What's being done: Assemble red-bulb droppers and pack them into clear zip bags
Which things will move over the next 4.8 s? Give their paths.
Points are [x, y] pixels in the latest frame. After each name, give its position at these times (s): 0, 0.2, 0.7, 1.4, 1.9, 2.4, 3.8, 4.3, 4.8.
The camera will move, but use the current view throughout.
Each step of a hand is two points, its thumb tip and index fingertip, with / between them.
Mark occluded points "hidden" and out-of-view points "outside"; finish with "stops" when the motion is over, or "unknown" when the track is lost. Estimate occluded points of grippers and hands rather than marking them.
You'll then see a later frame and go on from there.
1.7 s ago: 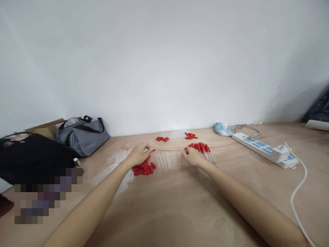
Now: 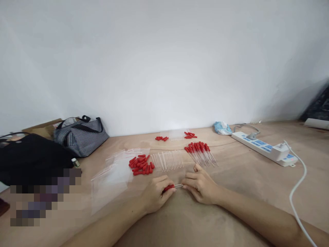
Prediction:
red rubber bulb: [169, 187] [169, 188] [171, 177] [184, 148] stops
clear glass dropper tube: [181, 185] [182, 186] [182, 181] [187, 157] hidden hidden [186, 160] stops
clear glass dropper tube: hidden hidden hidden hidden hidden [182, 159] [181, 180] [181, 185] [181, 183]
left hand: [174, 188]/[174, 193] [174, 189]/[174, 194] [171, 183]/[172, 172] [170, 184]/[172, 185] [149, 156]/[149, 158] [148, 157]/[147, 152] [171, 181]/[174, 186] [174, 188]/[175, 192] [172, 183]/[177, 186]
right hand: [185, 186]/[183, 189] [184, 186]/[182, 191] [184, 181]/[185, 184] [186, 155]/[184, 155] [181, 156]/[183, 156] [181, 154]/[183, 155] [183, 182]/[180, 184] [184, 186]/[182, 189] [180, 185]/[181, 190]

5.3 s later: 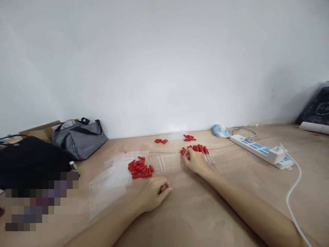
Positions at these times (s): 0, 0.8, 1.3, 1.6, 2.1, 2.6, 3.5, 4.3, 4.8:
red rubber bulb: hidden [141, 153] [143, 153] [157, 157] [168, 186] [168, 180] [168, 190] [185, 151] hidden
clear glass dropper tube: hidden hidden [178, 160] [183, 154] [188, 172] [180, 180] [180, 189] [189, 160] hidden
left hand: [171, 189]/[169, 193] [143, 155]/[144, 156] [144, 156]/[145, 155] [155, 158]/[158, 156] [171, 191]/[172, 186] [169, 182]/[171, 185] [173, 190]/[173, 194] [168, 189]/[170, 189] [168, 188]/[169, 191]
right hand: [187, 156]/[186, 155] [179, 157]/[181, 159] [178, 158]/[180, 158] [181, 153]/[182, 158] [189, 175]/[185, 175] [185, 184]/[183, 186] [182, 189]/[180, 193] [189, 155]/[189, 156] [179, 158]/[181, 160]

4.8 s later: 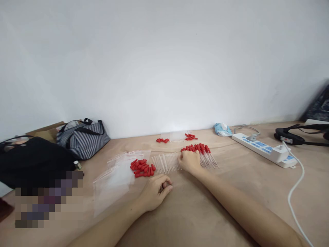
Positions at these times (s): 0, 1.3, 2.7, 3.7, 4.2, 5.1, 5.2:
red rubber bulb: hidden [170, 178] [170, 179] [171, 184] [188, 148] hidden hidden
clear glass dropper tube: [179, 163] [198, 162] [182, 180] [182, 185] [193, 157] hidden hidden
left hand: [170, 187]/[171, 189] [163, 174]/[162, 178] [173, 181]/[175, 182] [174, 185]/[176, 182] [170, 185]/[169, 189] [143, 159]/[140, 160] [143, 161]/[140, 162]
right hand: [180, 157]/[182, 159] [196, 163]/[198, 166] [186, 183]/[184, 185] [183, 187]/[183, 189] [192, 152]/[192, 152] [179, 158]/[182, 157] [179, 159]/[181, 158]

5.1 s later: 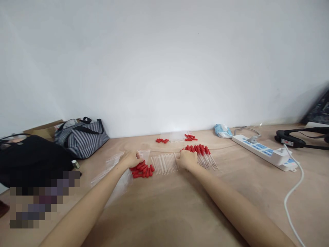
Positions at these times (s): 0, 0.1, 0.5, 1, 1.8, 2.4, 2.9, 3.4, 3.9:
red rubber bulb: hidden hidden [163, 168] [168, 182] [167, 187] [169, 193] [182, 155] [196, 150] hidden
clear glass dropper tube: [177, 162] [178, 162] [183, 152] [184, 177] [180, 186] [181, 193] [192, 163] [201, 158] hidden
left hand: [142, 159]/[139, 160] [142, 161]/[139, 162] [160, 169]/[160, 170] [169, 183]/[173, 185] [172, 189]/[173, 193] [174, 194]/[175, 199] [166, 186]/[168, 179] [168, 189]/[169, 191] [168, 189]/[169, 191]
right hand: [179, 159]/[181, 158] [179, 160]/[180, 159] [184, 156]/[184, 159] [190, 179]/[185, 180] [186, 188]/[183, 191] [183, 191]/[184, 198] [192, 166]/[191, 168] [198, 154]/[199, 154] [176, 159]/[180, 162]

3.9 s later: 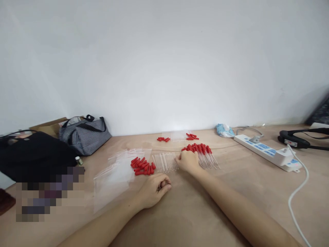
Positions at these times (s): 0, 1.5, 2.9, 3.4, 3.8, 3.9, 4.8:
red rubber bulb: hidden [168, 178] [171, 187] [199, 141] [196, 148] hidden hidden
clear glass dropper tube: [177, 161] [185, 179] [182, 186] [206, 149] [201, 156] hidden hidden
left hand: [169, 187]/[170, 189] [169, 181]/[172, 182] [175, 189]/[177, 192] [169, 185]/[172, 182] [170, 185]/[172, 185] [170, 185]/[172, 185] [149, 166]/[145, 169]
right hand: [177, 158]/[181, 161] [190, 182]/[184, 181] [185, 188]/[184, 191] [204, 151]/[204, 149] [198, 153]/[198, 154] [194, 154]/[194, 156] [175, 156]/[178, 159]

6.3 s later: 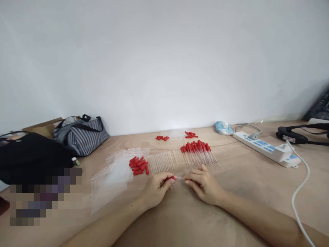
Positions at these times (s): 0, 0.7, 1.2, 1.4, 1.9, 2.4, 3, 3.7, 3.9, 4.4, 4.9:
red rubber bulb: [170, 178] [171, 187] [180, 156] [185, 148] hidden hidden hidden hidden hidden hidden hidden
clear glass dropper tube: [182, 178] [183, 186] [189, 163] [189, 157] hidden hidden hidden hidden hidden hidden hidden
red rubber bulb: [154, 169] [154, 169] [157, 178] [157, 178] [158, 177] [157, 174] [166, 176] [167, 179] [169, 185] [171, 188] [179, 158]
clear glass dropper tube: hidden hidden hidden hidden hidden [173, 156] [184, 175] [179, 179] [182, 183] [182, 186] [187, 166]
left hand: [173, 180]/[176, 183] [176, 189]/[178, 194] [163, 178]/[165, 172] [160, 180]/[159, 176] [160, 178]/[161, 176] [159, 176]/[158, 176] [169, 177]/[171, 178] [171, 179]/[173, 181] [174, 184]/[174, 187] [175, 188]/[176, 190] [162, 177]/[162, 169]
right hand: [188, 181]/[184, 183] [186, 186]/[186, 192] [190, 166]/[188, 167] [189, 154]/[189, 152] [179, 155]/[181, 157] [175, 155]/[177, 156] [190, 177]/[184, 176] [187, 183]/[179, 181] [189, 183]/[183, 186] [185, 186]/[182, 190] [186, 168]/[184, 168]

